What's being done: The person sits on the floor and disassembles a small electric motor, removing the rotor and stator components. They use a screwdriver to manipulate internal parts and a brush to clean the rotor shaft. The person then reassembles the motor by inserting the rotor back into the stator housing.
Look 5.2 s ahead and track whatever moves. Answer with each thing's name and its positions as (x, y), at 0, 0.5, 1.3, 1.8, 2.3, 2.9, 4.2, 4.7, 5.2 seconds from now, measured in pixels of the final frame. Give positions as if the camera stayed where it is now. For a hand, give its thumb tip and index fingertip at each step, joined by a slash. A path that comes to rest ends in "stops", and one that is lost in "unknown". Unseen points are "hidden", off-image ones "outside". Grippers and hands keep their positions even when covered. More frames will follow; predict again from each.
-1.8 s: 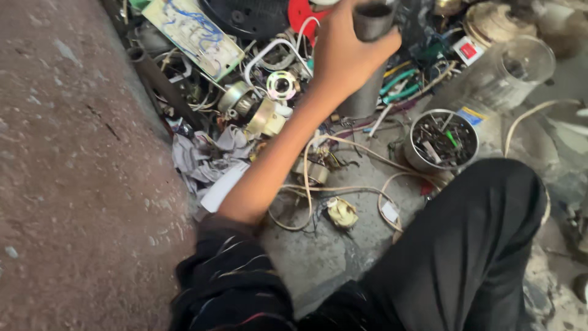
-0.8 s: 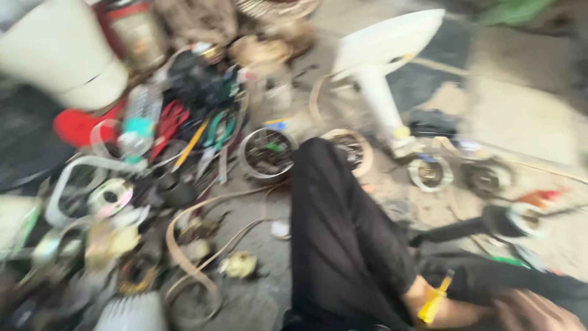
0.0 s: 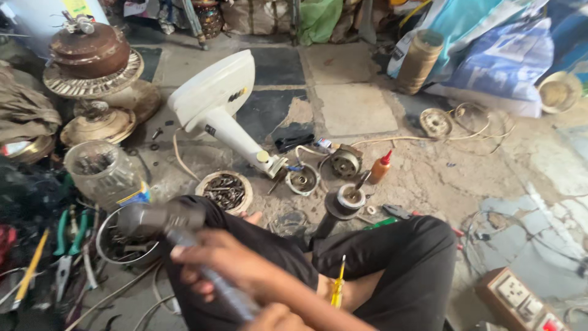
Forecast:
heavy steel hammer: (188, 248) (535, 191) (403, 176) (405, 173) (440, 116) (477, 99) (473, 221) (391, 277) (346, 308)
motor rotor with shaft: (351, 196) (351, 196) (338, 204) (335, 204) (336, 204) (337, 204) (320, 183) (287, 160) (283, 166)
left hand: (297, 318)/(275, 276) (350, 242)/(323, 197) (353, 212)/(339, 191) (352, 211)/(338, 191) (351, 210)/(336, 193) (353, 210)/(339, 194) (344, 189)/(325, 177) (295, 166)/(301, 148) (273, 172)/(288, 151)
right hand: (184, 255)/(189, 260) (505, 209)/(505, 208) (395, 176)/(404, 192) (407, 171)/(416, 190) (429, 158)/(440, 172) (426, 182)/(428, 183) (464, 226)/(459, 230) unknown

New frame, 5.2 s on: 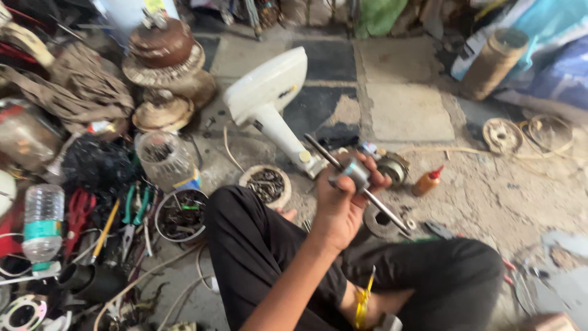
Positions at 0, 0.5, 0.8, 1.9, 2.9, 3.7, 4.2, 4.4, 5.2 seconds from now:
heavy steel hammer: (390, 324) outside outside stops
motor rotor with shaft: (354, 177) (295, 210) (297, 225) (348, 239) (360, 232) (359, 226) (340, 218) (335, 222) (346, 225)
left hand: (342, 183)/(360, 159) (296, 209)/(305, 199) (298, 227)/(305, 207) (358, 251)/(361, 232) (378, 248)/(367, 216) (377, 247)/(362, 211) (359, 233)/(346, 208) (348, 220)/(349, 215) (362, 239)/(348, 211)
right hand: outside/(405, 326) outside (425, 248)/(436, 255) (397, 204)/(396, 180) (386, 225)/(384, 209) (383, 228)/(380, 216) (417, 262)/(418, 259) (401, 264)/(398, 262) (389, 246)/(382, 235)

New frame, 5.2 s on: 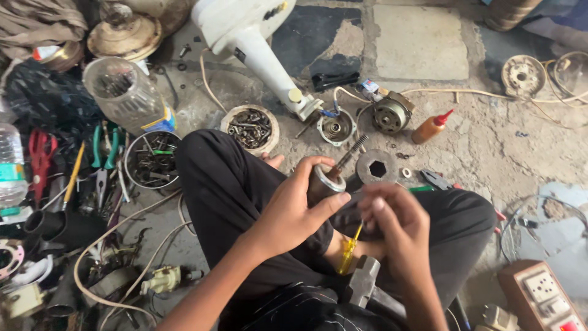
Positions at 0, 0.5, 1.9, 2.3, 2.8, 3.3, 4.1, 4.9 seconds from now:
motor rotor with shaft: (326, 182) (327, 228) (292, 194) (291, 195) (293, 195) (300, 188) (315, 186) (313, 193)
yellow screwdriver: (350, 250) (350, 250) (335, 223) (336, 221) (338, 221) (330, 219) (353, 221) (338, 205)
left hand: (343, 199)/(330, 166) (338, 254)/(340, 206) (316, 199)/(298, 180) (308, 199)/(291, 174) (308, 198)/(292, 177) (306, 197)/(298, 170) (328, 193)/(308, 163) (323, 192)/(312, 184)
right hand: (373, 205)/(367, 192) (342, 226)/(346, 240) (348, 234)/(332, 215) (341, 235)/(325, 206) (332, 232)/(320, 206) (317, 219)/(317, 206) (343, 226)/(335, 207) (339, 199)/(323, 196)

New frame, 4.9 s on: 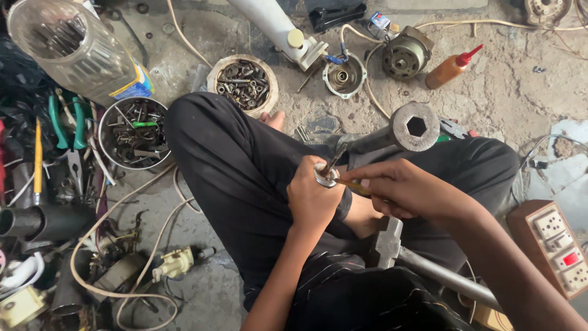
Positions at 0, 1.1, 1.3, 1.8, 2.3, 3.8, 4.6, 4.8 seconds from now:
motor rotor with shaft: (325, 175) (323, 173) (323, 170) (321, 172) (390, 215) (342, 104) stops
yellow screwdriver: (358, 188) (349, 186) (347, 189) (357, 191) hidden (359, 223) stops
left hand: (337, 172)/(323, 165) (330, 169)/(319, 165) (330, 167)/(319, 163) (336, 170)/(318, 163) (371, 210)/(388, 191) (354, 117)/(343, 96) (348, 115)/(340, 95) (349, 115)/(341, 94)
right hand: (362, 183)/(341, 178) (354, 187)/(337, 179) (349, 190)/(336, 179) (365, 210)/(365, 191) (520, 274)/(440, 211) (395, 107)/(396, 106) (382, 91)/(394, 72) (377, 94)/(390, 74)

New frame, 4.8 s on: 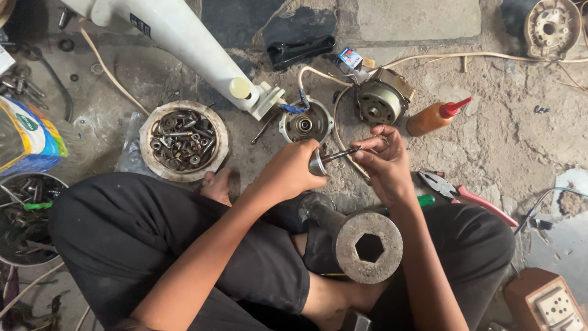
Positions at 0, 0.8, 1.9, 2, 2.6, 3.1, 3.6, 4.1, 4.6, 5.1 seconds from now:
left hand: (325, 181)/(316, 153) (322, 178)/(314, 154) (330, 178)/(323, 154) (330, 178)/(322, 155) (328, 185)/(321, 158) (329, 184)/(322, 158) (329, 183)/(320, 161) (329, 182)/(322, 155) (332, 183)/(324, 158) (330, 188)/(320, 164)
right hand: (358, 154)/(373, 130) (341, 160)/(341, 149) (403, 164)/(405, 160) (405, 165)/(406, 162) (371, 152)/(369, 144) (362, 156)/(357, 150) (360, 159)/(360, 146) (361, 157)/(366, 139) (361, 157)/(369, 139) (377, 148)/(380, 142)

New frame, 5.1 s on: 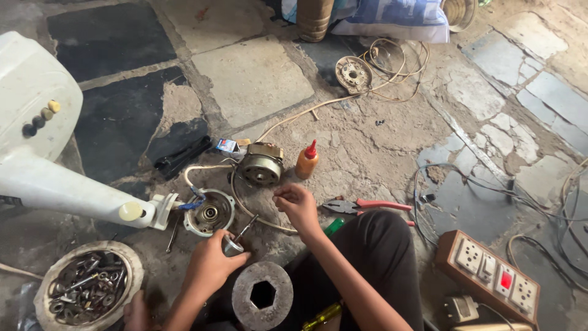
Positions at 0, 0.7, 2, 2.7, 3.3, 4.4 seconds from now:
left hand: (250, 254)/(233, 238) (249, 250)/(232, 233) (245, 246)/(228, 227) (242, 247)/(223, 232) (243, 248)/(226, 233) (249, 245)/(232, 230)
right hand: (277, 199)/(277, 192) (275, 194)/(273, 193) (246, 226)/(248, 208) (245, 229)/(244, 215) (243, 228)/(242, 223) (238, 228)/(242, 230)

